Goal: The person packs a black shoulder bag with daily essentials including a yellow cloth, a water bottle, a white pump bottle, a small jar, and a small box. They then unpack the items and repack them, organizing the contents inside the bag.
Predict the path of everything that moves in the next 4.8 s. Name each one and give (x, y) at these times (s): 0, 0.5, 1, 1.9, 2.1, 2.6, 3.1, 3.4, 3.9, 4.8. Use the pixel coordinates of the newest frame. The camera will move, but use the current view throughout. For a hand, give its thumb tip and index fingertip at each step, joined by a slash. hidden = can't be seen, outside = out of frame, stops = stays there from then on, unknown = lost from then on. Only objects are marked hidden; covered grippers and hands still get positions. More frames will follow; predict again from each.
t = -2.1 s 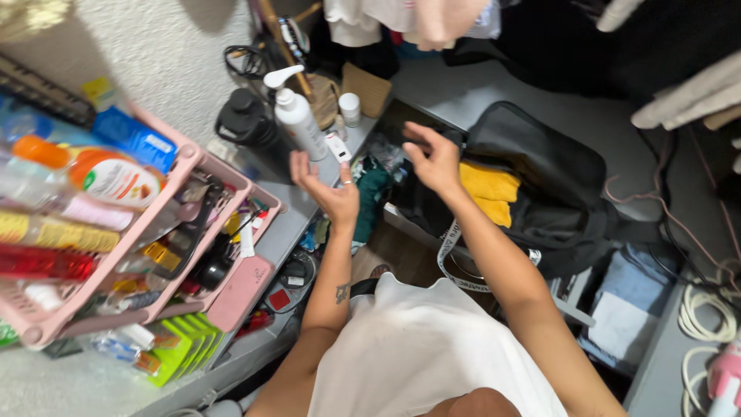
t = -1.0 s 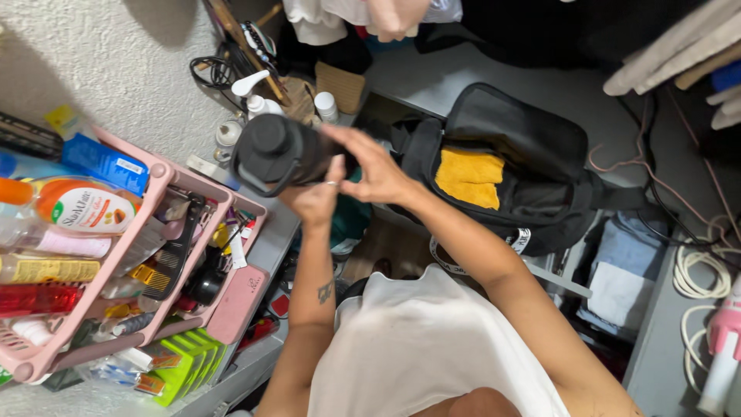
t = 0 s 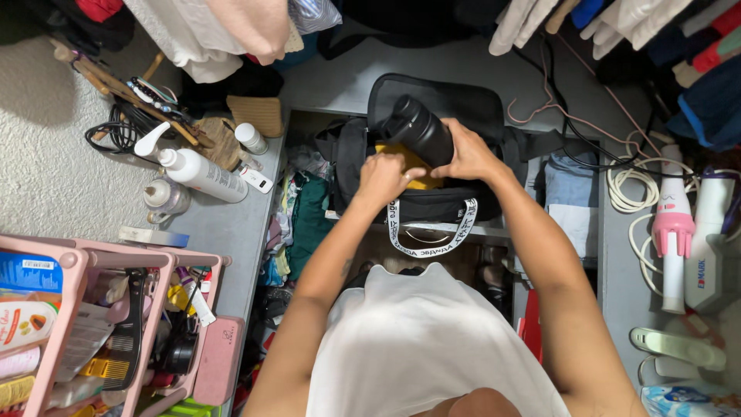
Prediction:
black water bottle: (420, 132) (399, 161) (405, 186) hidden hidden hidden hidden hidden hidden hidden
white pump bottle: (206, 176) (206, 176) (206, 176) (206, 176) (202, 180) (201, 176) (194, 128) (335, 88) (415, 141) (415, 161)
black shoulder bag: (426, 176) (426, 170) (426, 165) (423, 158) stops
left hand: (424, 172)/(401, 165) (384, 203)/(375, 193) (382, 201)/(375, 191) (174, 200)/(160, 198) (154, 213)/(146, 194) (153, 211)/(147, 185) (143, 197)/(127, 148) (295, 145)/(284, 97) (410, 142)/(404, 135) (394, 150)/(392, 146)
right hand: (433, 176)/(439, 120) (437, 187)/(411, 151) (419, 194)/(398, 183) (226, 171)/(211, 138) (199, 195)/(187, 151) (190, 199)/(182, 166) (186, 171)/(169, 117) (322, 129)/(324, 57) (421, 164)/(413, 121) (426, 178)/(417, 148)

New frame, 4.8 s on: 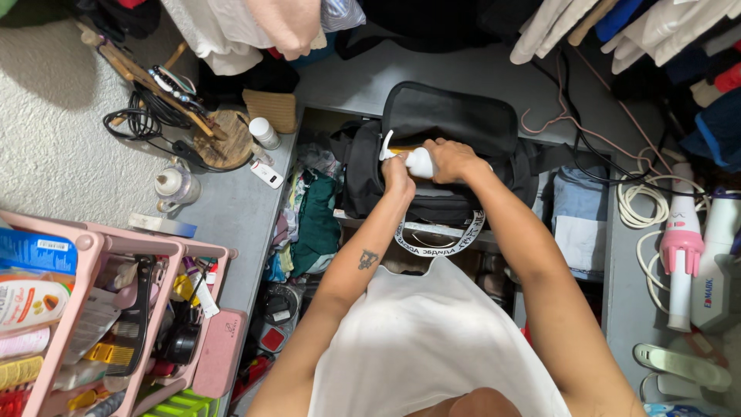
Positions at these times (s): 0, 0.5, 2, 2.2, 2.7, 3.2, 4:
tan woven scrub pad: hidden hidden (260, 105) (263, 104) (294, 74) (424, 86) (427, 128)
left hand: (404, 151)/(402, 147) (397, 148)/(400, 144) (256, 119)/(267, 115) (258, 112)/(276, 105) (291, 86)/(299, 78) (417, 103)/(416, 93) (396, 120)/(401, 109)
right hand: (435, 181)/(428, 150) (442, 160)/(431, 145) (274, 97)/(271, 94) (269, 92)/(270, 88) (315, 70)/(315, 66) (418, 113)/(422, 83) (430, 139)/(438, 127)

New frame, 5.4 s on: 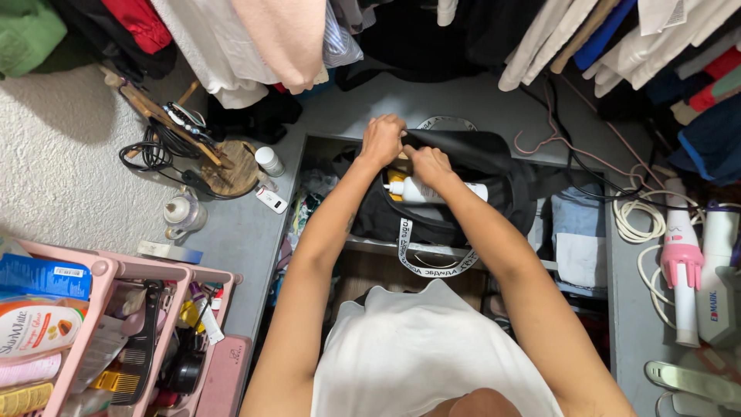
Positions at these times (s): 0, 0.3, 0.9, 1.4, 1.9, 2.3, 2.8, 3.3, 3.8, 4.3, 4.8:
small white-capped jar: (269, 161) (269, 161) (269, 161) (269, 161) (273, 163) (294, 130) (463, 132) (478, 172) (465, 164) (469, 152) (463, 157)
black shoulder bag: (446, 191) (443, 189) (438, 178) (438, 178) (438, 178) (438, 178) (438, 178) (449, 190) stops
left hand: (401, 132)/(402, 132) (399, 132)/(401, 132) (380, 129)/(375, 114) (278, 169)/(265, 163) (273, 178)/(272, 170) (282, 153)/(283, 142) (434, 134)/(442, 127) (468, 150)/(468, 147) (469, 140)/(467, 139) (447, 177)/(451, 167) (452, 171)/(455, 171)
right hand: (417, 165)/(407, 152) (407, 158)/(397, 150) (392, 140)/(389, 127) (278, 162)/(254, 136) (266, 172)/(249, 151) (280, 136)/(274, 109) (459, 138)/(482, 111) (478, 178)/(498, 159) (467, 175)/(480, 154) (471, 162)/(486, 140) (467, 166)/(472, 145)

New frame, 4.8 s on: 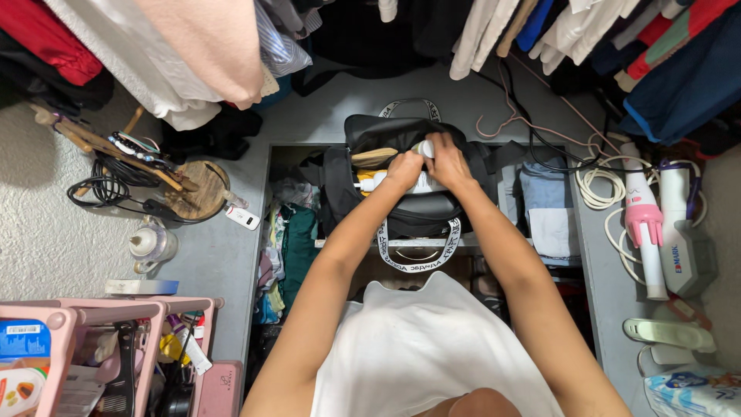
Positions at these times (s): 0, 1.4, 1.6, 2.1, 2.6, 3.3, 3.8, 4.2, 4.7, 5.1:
small clear perfume vial: (236, 200) (236, 200) (236, 200) (236, 200) (236, 200) (236, 201) (305, 175) (340, 165) (357, 168) (358, 167)
left hand: (415, 164)/(419, 164) (346, 186)/(341, 159) (341, 182)/(338, 156) (350, 178)/(334, 154) (251, 214)/(238, 206) (229, 231)/(210, 227) (291, 205)/(289, 202) (329, 193)/(324, 193) (345, 191)/(336, 192) (342, 222)/(336, 213)
right hand: (427, 159)/(429, 137) (480, 177)/(486, 142) (491, 174)/(495, 145) (456, 177)/(469, 148) (335, 172)/(325, 157) (209, 215)/(203, 202) (269, 185)/(269, 173) (311, 167)/(309, 159) (336, 166)/(337, 158) (340, 164)/(340, 157)

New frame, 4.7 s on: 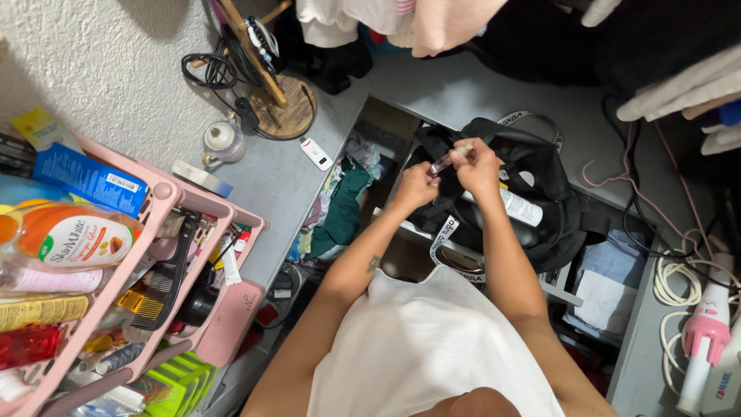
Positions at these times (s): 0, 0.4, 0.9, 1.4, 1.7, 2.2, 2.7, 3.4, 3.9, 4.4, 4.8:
small clear perfume vial: (448, 160) (449, 159) (452, 174) (457, 188) (457, 188) (453, 194) (454, 182) hidden hidden hidden hidden
left hand: (440, 179)/(431, 175) (428, 208)/(427, 197) (432, 209)/(425, 204) (434, 194)/(437, 193) (436, 177)/(447, 175) (460, 138)/(463, 134) (445, 178)/(436, 176) (436, 173)/(428, 174) (375, 157)/(372, 154) (290, 161)/(295, 154) (302, 159)/(309, 154)
right hand: (453, 153)/(457, 146) (457, 153)/(460, 146) (461, 168)/(464, 163) (465, 175)/(466, 177) (463, 184)/(467, 182) (459, 188)/(466, 185) (464, 174)/(471, 167) (441, 183)/(443, 178) (432, 175)/(431, 162) (315, 162)/(314, 148) (320, 164)/(320, 151)

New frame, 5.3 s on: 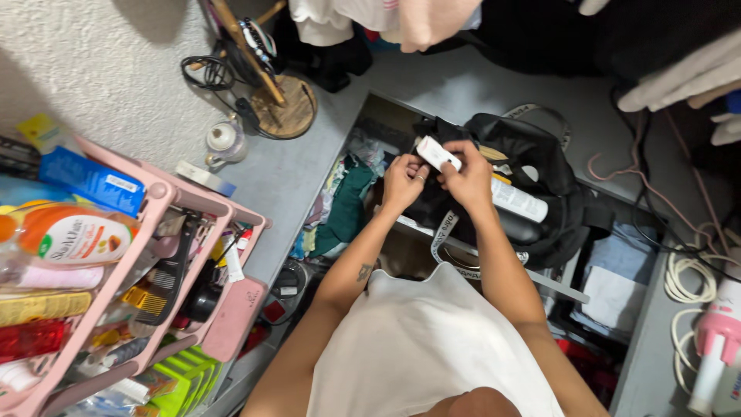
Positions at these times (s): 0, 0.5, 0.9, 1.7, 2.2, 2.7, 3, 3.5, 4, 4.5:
small white box: (438, 154) (456, 173) (443, 165) hidden hidden hidden hidden hidden hidden hidden
left hand: (425, 167)/(420, 163) (432, 170)/(427, 165) (429, 168)/(425, 163) (475, 163)/(475, 159) (500, 153)/(501, 125) (399, 136)/(400, 127) (428, 147)/(434, 141) (451, 146)/(455, 136) (445, 150)/(453, 147) (437, 156)/(444, 153)
right hand: (446, 163)/(446, 147) (463, 176)/(466, 161) (441, 166)/(455, 159) (567, 155)/(579, 150) (555, 183)/(580, 179) (430, 167)/(430, 158) (462, 146)/(463, 122) (471, 147)/(470, 126) (469, 143)/(472, 129) (467, 136)/(468, 124)

